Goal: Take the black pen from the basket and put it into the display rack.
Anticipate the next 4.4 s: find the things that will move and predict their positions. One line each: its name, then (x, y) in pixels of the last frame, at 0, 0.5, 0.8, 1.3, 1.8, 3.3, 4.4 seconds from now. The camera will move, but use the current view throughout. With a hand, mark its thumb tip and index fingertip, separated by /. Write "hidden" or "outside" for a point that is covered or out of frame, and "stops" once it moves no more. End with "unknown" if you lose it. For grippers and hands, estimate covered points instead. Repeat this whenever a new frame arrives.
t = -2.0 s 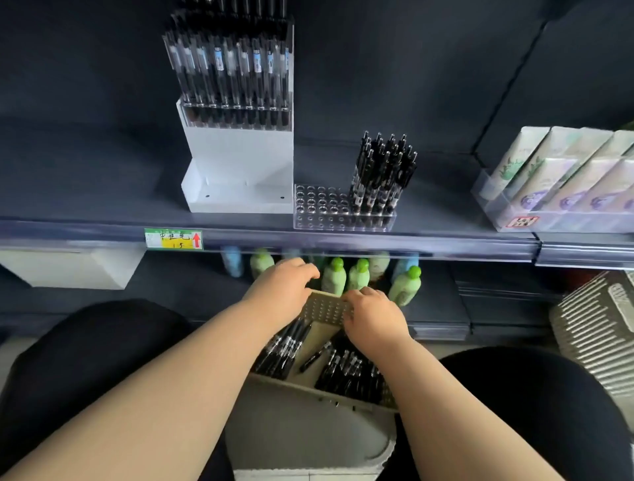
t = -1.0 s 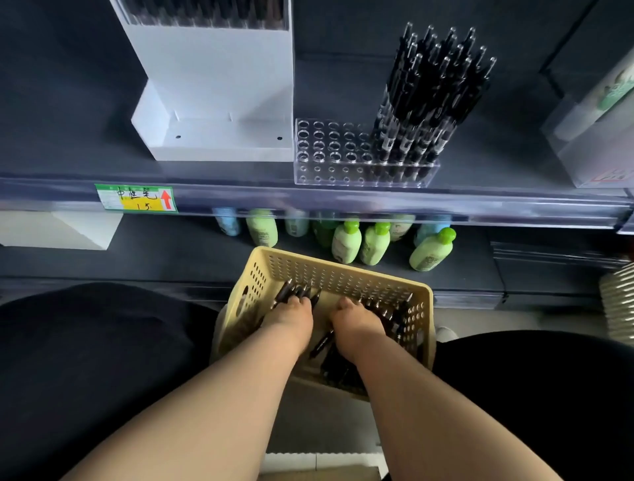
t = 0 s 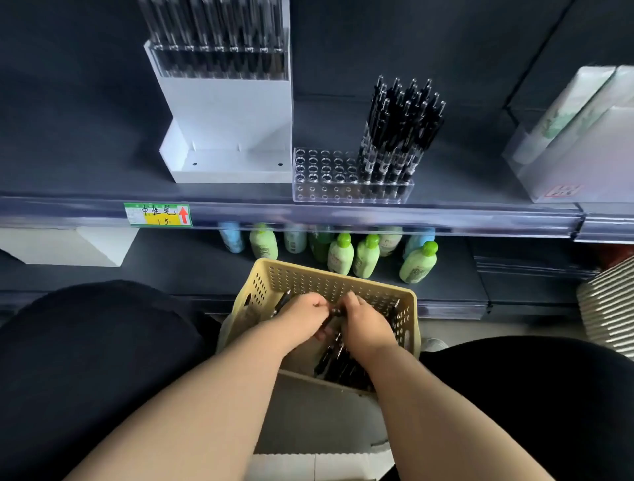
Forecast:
black retractable pen: (325, 323) (325, 294) (323, 215) (346, 78) (326, 96) (346, 102) (358, 139)
black retractable pen: (339, 313) (345, 287) (367, 225) (404, 29) (369, 89) (359, 112) hidden
left hand: (325, 311)/(335, 313) (332, 279)/(321, 278) (332, 207)/(321, 196) (352, 78)/(349, 65) (331, 95)/(326, 86) (350, 103)/(344, 94) (337, 149)/(340, 133)
right hand: (349, 320)/(342, 305) (334, 286)/(342, 283) (356, 226)/(362, 215) (418, 16)/outside (379, 53)/(377, 45) (371, 76)/(360, 78) (375, 95)/(361, 76)

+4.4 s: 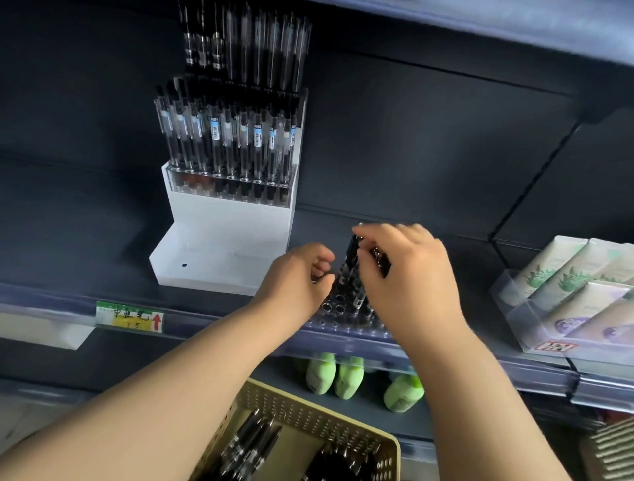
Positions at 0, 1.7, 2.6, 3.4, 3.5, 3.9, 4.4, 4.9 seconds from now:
black retractable pen: hidden hidden hidden (288, 341) (311, 330) (334, 262) (336, 262) (330, 261)
black retractable pen: hidden hidden (301, 460) (336, 336) (357, 294) (378, 228) (367, 244) (358, 248)
left hand: (329, 275)/(333, 260) (243, 443)/(238, 444) outside/(240, 473) (303, 335)/(296, 333) (322, 305)/(314, 302) (349, 241)/(348, 208) (349, 239)/(344, 214) (341, 237)/(335, 214)
right hand: (367, 247)/(356, 228) (270, 471)/(265, 443) (308, 469)/(301, 439) (325, 330)/(330, 339) (346, 291)/(353, 286) (387, 198)/(388, 221) (368, 221)/(371, 210) (359, 227)/(365, 215)

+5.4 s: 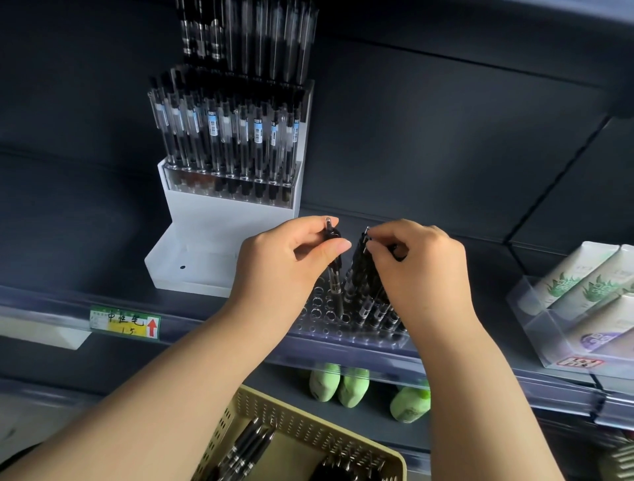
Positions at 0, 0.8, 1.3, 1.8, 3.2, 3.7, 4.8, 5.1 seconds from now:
black retractable pen: (335, 270) (357, 280) (355, 285) (355, 285) hidden hidden hidden hidden
black retractable pen: hidden hidden hidden hidden hidden hidden (268, 440) (264, 361)
black retractable pen: hidden hidden hidden hidden hidden hidden (298, 421) (318, 358)
left hand: (346, 240)/(340, 214) (381, 260)/(366, 237) (370, 292)/(354, 280) (330, 297)/(327, 262) (244, 455)/(239, 450) (228, 463)/(229, 448) (276, 427)/(267, 403) (280, 348)/(270, 330)
right hand: (374, 239)/(366, 229) (383, 239)/(377, 231) (389, 239)/(383, 233) (366, 276)/(362, 252) outside/(276, 466) (270, 470)/(264, 450) (281, 441)/(294, 435) (308, 360)/(317, 375)

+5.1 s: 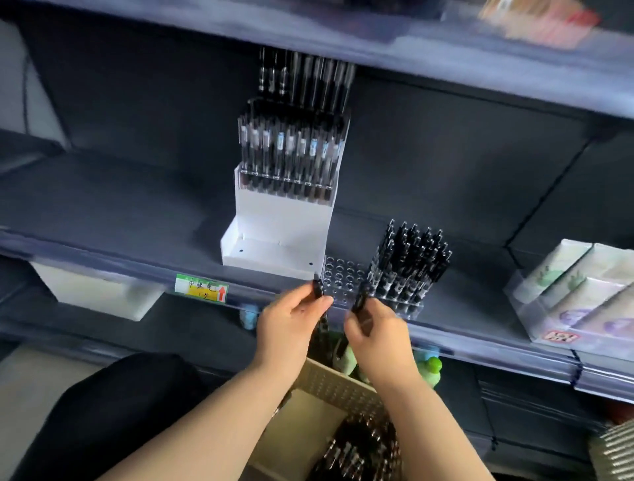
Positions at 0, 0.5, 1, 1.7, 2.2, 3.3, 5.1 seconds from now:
black retractable pen: (321, 305) (364, 212) (356, 221) (355, 225) (356, 225) (375, 242) hidden
black retractable pen: (355, 312) (397, 209) (383, 226) (374, 236) (369, 248) hidden (371, 240)
left hand: (331, 299)/(326, 283) (373, 202)/(367, 179) (360, 214)/(360, 197) (358, 216)/(355, 199) (359, 216)/(358, 200) (376, 244)/(374, 236) (264, 417)/(259, 411)
right hand: (347, 314)/(354, 323) (400, 193)/(401, 196) (387, 198)/(385, 196) (380, 209)/(380, 202) (381, 216)/(376, 207) (386, 210)/(377, 207) (338, 448)/(328, 435)

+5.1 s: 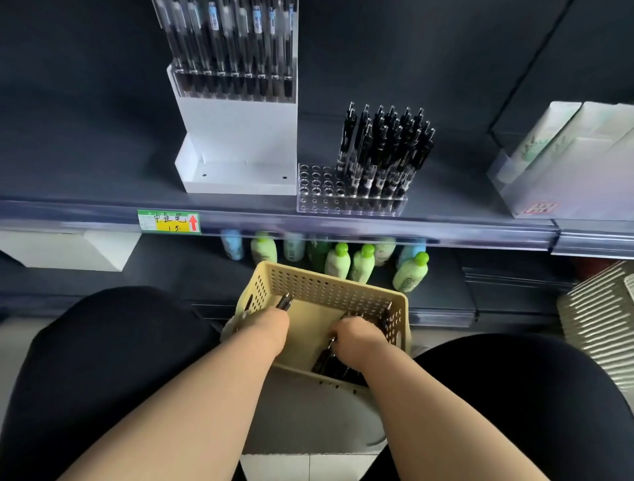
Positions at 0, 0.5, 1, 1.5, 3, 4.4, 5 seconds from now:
black retractable pen: hidden (282, 309) (288, 315) (308, 268) (327, 134) (349, 147) (346, 155)
black retractable pen: hidden (295, 326) (303, 338) (339, 268) (362, 112) (362, 134) (364, 136)
left hand: (267, 330)/(262, 326) (269, 318)/(265, 321) (294, 314)/(286, 300) (288, 269)/(305, 257) (335, 144)/(330, 130) (354, 160)/(350, 144) (348, 175)/(340, 167)
right hand: (339, 342)/(329, 334) (295, 331)/(286, 321) (310, 330)/(301, 318) (325, 269)/(328, 271) (360, 83)/(365, 78) (369, 97)/(364, 98) (377, 96)/(370, 98)

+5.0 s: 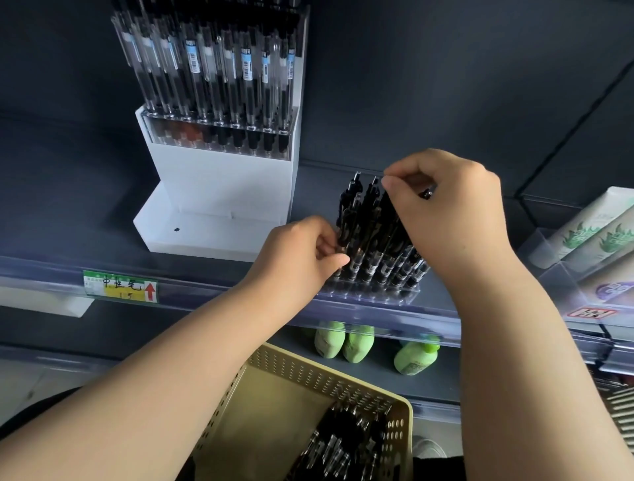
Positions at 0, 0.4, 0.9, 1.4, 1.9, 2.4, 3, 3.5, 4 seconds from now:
black retractable pen: hidden hidden hidden hidden hidden (299, 428) (275, 395) (258, 231) (275, 186)
black retractable pen: hidden hidden hidden hidden hidden (335, 417) (325, 393) (345, 232) (344, 176)
left hand: (346, 256)/(336, 248) (316, 266)/(325, 250) (295, 391)/(313, 378) (282, 440)/(300, 438) (315, 453)/(302, 434) (292, 439)/(305, 421) (291, 385)/(285, 392) (279, 236)/(260, 214) (290, 192)/(285, 175)
right hand: (388, 174)/(380, 175) (367, 233)/(359, 229) (335, 431)/(327, 418) (350, 472)/(338, 446) (336, 451)/(326, 429) (364, 431)/(356, 406) (319, 386)/(327, 406) (366, 207)/(347, 217) (352, 141)/(354, 139)

